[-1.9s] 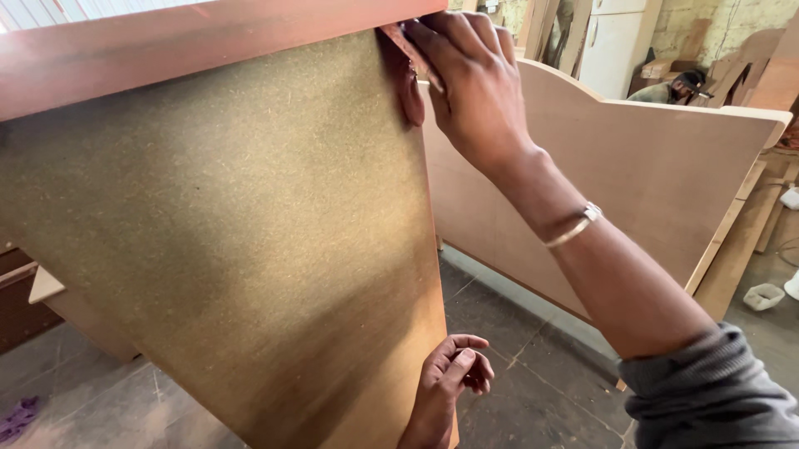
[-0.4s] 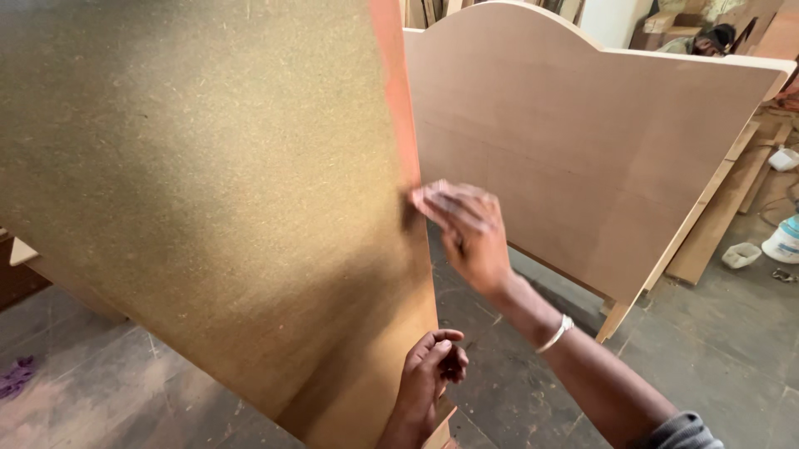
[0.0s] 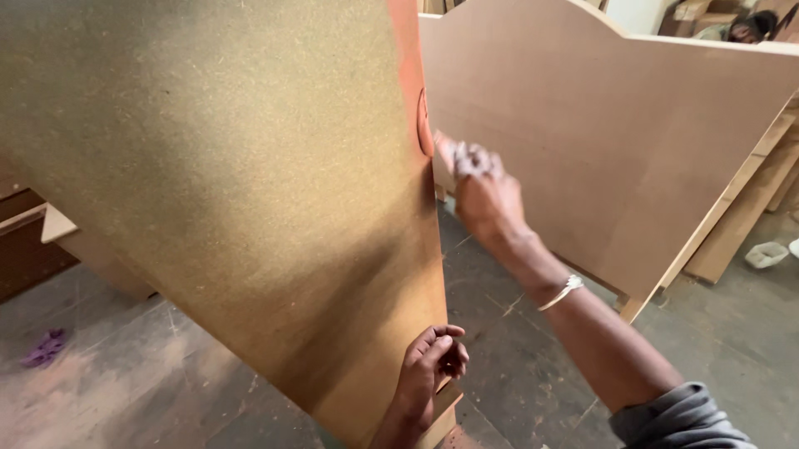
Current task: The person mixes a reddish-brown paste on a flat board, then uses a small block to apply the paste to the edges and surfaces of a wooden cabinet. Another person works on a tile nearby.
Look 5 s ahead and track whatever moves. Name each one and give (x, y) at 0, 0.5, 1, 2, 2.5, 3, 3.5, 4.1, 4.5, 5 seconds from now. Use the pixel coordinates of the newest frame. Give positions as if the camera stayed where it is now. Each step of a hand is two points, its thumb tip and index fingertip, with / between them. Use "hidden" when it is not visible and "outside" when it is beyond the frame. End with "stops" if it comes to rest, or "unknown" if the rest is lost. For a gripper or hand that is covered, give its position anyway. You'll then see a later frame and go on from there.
flat metal putty scraper: (449, 155) (443, 247) (395, 422) (271, 343) (273, 294) (261, 288) (271, 297) (225, 333) outside (450, 391)
left hand: (447, 344)/(460, 339) (423, 374)/(435, 370) outside (200, 368)/(210, 364) (257, 332)/(261, 332) (251, 328)/(255, 328) (253, 331)/(261, 330) (235, 377)/(247, 381) outside outside
right hand: (465, 186)/(461, 142) (444, 269)/(430, 245) (409, 428)/(392, 392) (274, 342)/(275, 344) (265, 309)/(270, 291) (254, 296)/(256, 288) (260, 305)/(265, 303) (235, 345)/(227, 339) outside (447, 417)/(461, 392)

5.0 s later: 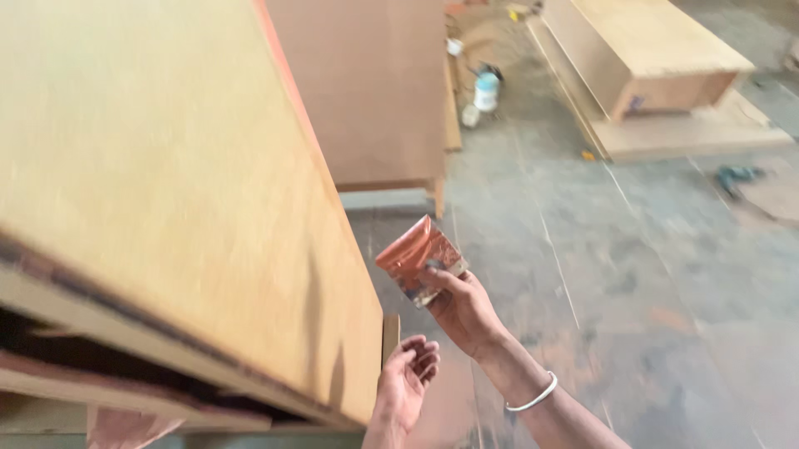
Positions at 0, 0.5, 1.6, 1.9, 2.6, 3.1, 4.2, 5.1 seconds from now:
flat metal putty scraper: (421, 261) outside (339, 83) (325, 110) (355, 185) (342, 185) hidden (367, 257)
left hand: (409, 355)/(419, 345) (403, 271)/(407, 259) (420, 272)/(419, 264) (431, 268)/(430, 260) (403, 275)/(403, 266) (397, 280)/(397, 271) (404, 307)/(404, 298) (369, 283)/(372, 280)
right hand: (435, 275)/(427, 257) (325, 1)/outside (360, 101)/(334, 69) (344, 116)/(312, 83) (365, 192)/(347, 185) (358, 182)/(335, 168) (324, 195)/(322, 197) (377, 256)/(365, 261)

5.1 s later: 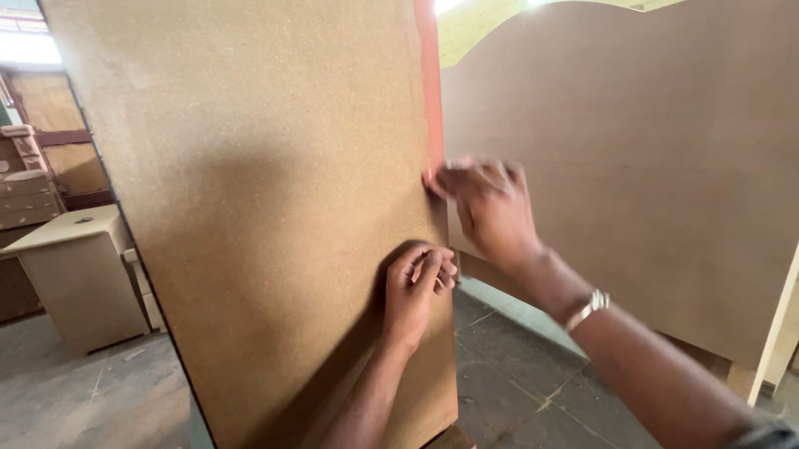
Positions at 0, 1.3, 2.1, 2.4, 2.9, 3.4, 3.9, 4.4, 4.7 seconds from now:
flat metal putty scraper: (447, 178) (457, 192) (462, 308) (455, 233) (451, 231) (461, 229) (460, 204) (456, 307) (457, 269)
left hand: (437, 253)/(449, 259) (432, 331)/(459, 352) (408, 355)/(437, 372) (420, 360)/(449, 378) (422, 372)/(451, 393) (416, 383)/(443, 403) (421, 388)/(449, 406) (403, 395)/(434, 412) (420, 399)/(451, 419)
right hand: (469, 195)/(439, 180) (479, 227)/(459, 181) (471, 334)/(447, 303) (470, 276)/(456, 229) (469, 248)/(446, 226) (485, 266)/(467, 225) (484, 226)/(463, 192) (468, 319)/(445, 297) (468, 295)/(463, 256)

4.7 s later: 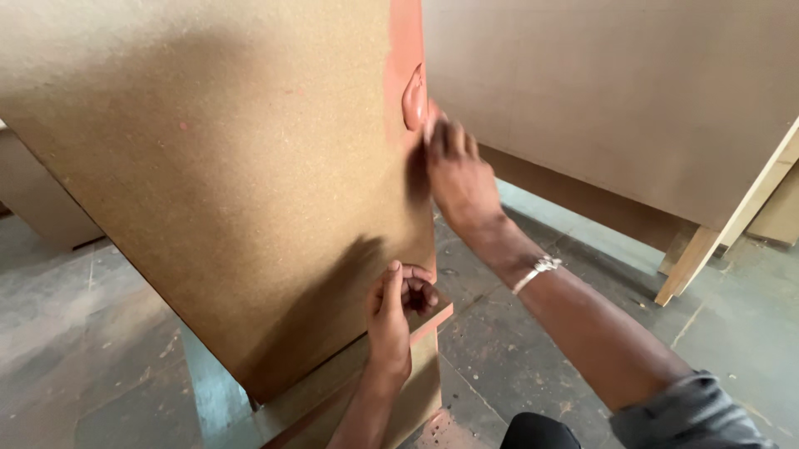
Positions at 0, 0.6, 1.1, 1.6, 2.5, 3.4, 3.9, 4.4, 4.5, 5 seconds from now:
flat metal putty scraper: (434, 127) (431, 210) (448, 199) (443, 248) (415, 262) (432, 310) (431, 269) (440, 298) (444, 273) (442, 264)
left hand: (394, 264)/(425, 281) (381, 273)/(412, 287) (385, 278)/(415, 294) (371, 291)/(403, 304) (357, 215)/(388, 249) (410, 255)/(423, 292) (386, 289)/(395, 328) (384, 302)/(394, 339) (384, 302)/(393, 339) (370, 317)/(381, 343)
right hand: (446, 158)/(441, 111) (431, 223)/(409, 205) (471, 218)/(446, 180) (449, 260)/(430, 240) (397, 275)/(409, 263) (439, 314)/(428, 314) (443, 280)/(432, 280) (443, 292)/(431, 293) (448, 269)/(438, 266) (422, 269)/(430, 265)

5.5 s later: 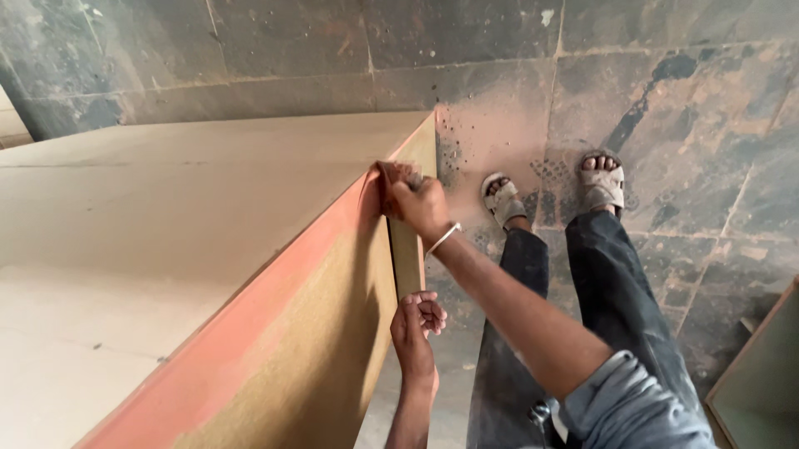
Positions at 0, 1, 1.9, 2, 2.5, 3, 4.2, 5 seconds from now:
flat metal putty scraper: (398, 186) outside (95, 412) (84, 390) (60, 355) (100, 350) outside hidden
left hand: (408, 298)/(433, 299) outside (133, 440)/(140, 426) (125, 424)/(131, 406) (123, 385)/(135, 360) (137, 382)/(146, 358) outside outside
right hand: (396, 185)/(392, 196) outside (99, 416)/(86, 406) (98, 398)/(86, 388) (75, 365)/(66, 353) (110, 359)/(104, 348) outside unknown

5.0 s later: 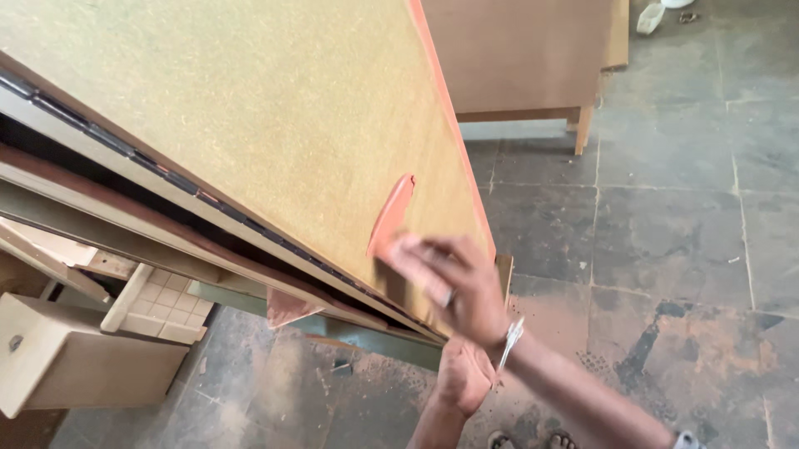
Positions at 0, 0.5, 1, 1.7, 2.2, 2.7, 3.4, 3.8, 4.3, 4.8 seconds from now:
flat metal putty scraper: (412, 264) (406, 286) (419, 216) (421, 269) (441, 154) (458, 79) (477, 89) outside outside (364, 12)
left hand: (460, 320)/(492, 313) (476, 306)/(503, 298) (478, 283)/(502, 266) (479, 277)/(501, 268) (483, 274)/(504, 267) (477, 298)/(496, 290) (461, 278)/(481, 267) (454, 256)/(477, 243) (452, 268)/(475, 255) (468, 269)/(489, 258)
right hand: (433, 278)/(407, 244) (429, 286)/(396, 262) (440, 232)/(420, 196) (424, 258)/(390, 249) (458, 177)/(437, 135) (465, 89)/(451, 83) (491, 89)/(483, 84) outside outside (416, 47)/(361, 20)

